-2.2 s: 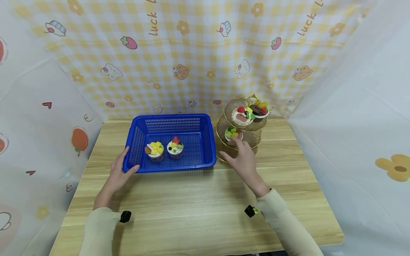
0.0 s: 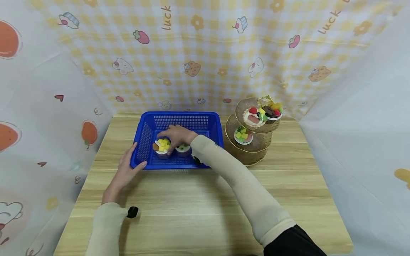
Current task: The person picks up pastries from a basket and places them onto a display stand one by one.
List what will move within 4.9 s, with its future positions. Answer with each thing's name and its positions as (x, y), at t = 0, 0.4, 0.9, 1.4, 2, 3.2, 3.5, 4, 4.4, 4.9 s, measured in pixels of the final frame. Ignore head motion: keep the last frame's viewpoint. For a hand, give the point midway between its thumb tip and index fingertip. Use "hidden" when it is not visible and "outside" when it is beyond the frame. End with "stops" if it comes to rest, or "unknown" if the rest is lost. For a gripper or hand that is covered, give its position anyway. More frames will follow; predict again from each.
cupcake with yellow mango cubes: (162, 147) (162, 147) (163, 148) (163, 147) (160, 143) (163, 132) (178, 136) (206, 146) (238, 151) (265, 148)
right hand: (158, 146) (159, 148) (159, 147) (159, 148) (157, 143) (162, 132) (177, 136) (206, 146) (238, 152) (266, 150)

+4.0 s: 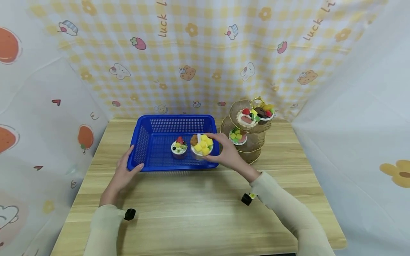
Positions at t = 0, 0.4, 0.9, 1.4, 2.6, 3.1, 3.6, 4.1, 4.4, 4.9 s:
cupcake with yellow mango cubes: (202, 146) (233, 150) (258, 147) (260, 141) (256, 135) stops
right hand: (202, 146) (233, 152) (259, 149) (262, 141) (255, 133) (256, 134) (263, 139) (257, 149) (248, 152) (229, 155)

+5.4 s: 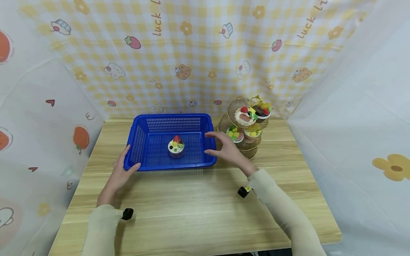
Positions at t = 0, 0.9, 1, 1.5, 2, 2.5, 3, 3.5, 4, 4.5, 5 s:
cupcake with strawberry, kiwi and blueberry: (176, 146) (176, 146) (176, 146) (176, 146) (175, 147) (176, 146) (175, 145) (174, 140) (179, 133) (193, 134) (209, 141)
right hand: (202, 144) (172, 136) (172, 136) (171, 139) (172, 145) (173, 147) (173, 145) (171, 140) (175, 136) (189, 135) (206, 142)

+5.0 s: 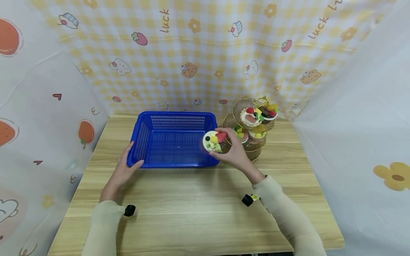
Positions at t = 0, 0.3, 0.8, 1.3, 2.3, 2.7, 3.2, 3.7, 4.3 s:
cupcake with strawberry, kiwi and blueberry: (213, 142) (225, 151) (236, 163) (237, 160) (236, 155) (235, 154) stops
right hand: (210, 142) (223, 151) (234, 164) (235, 162) (234, 155) (233, 153) (235, 147) stops

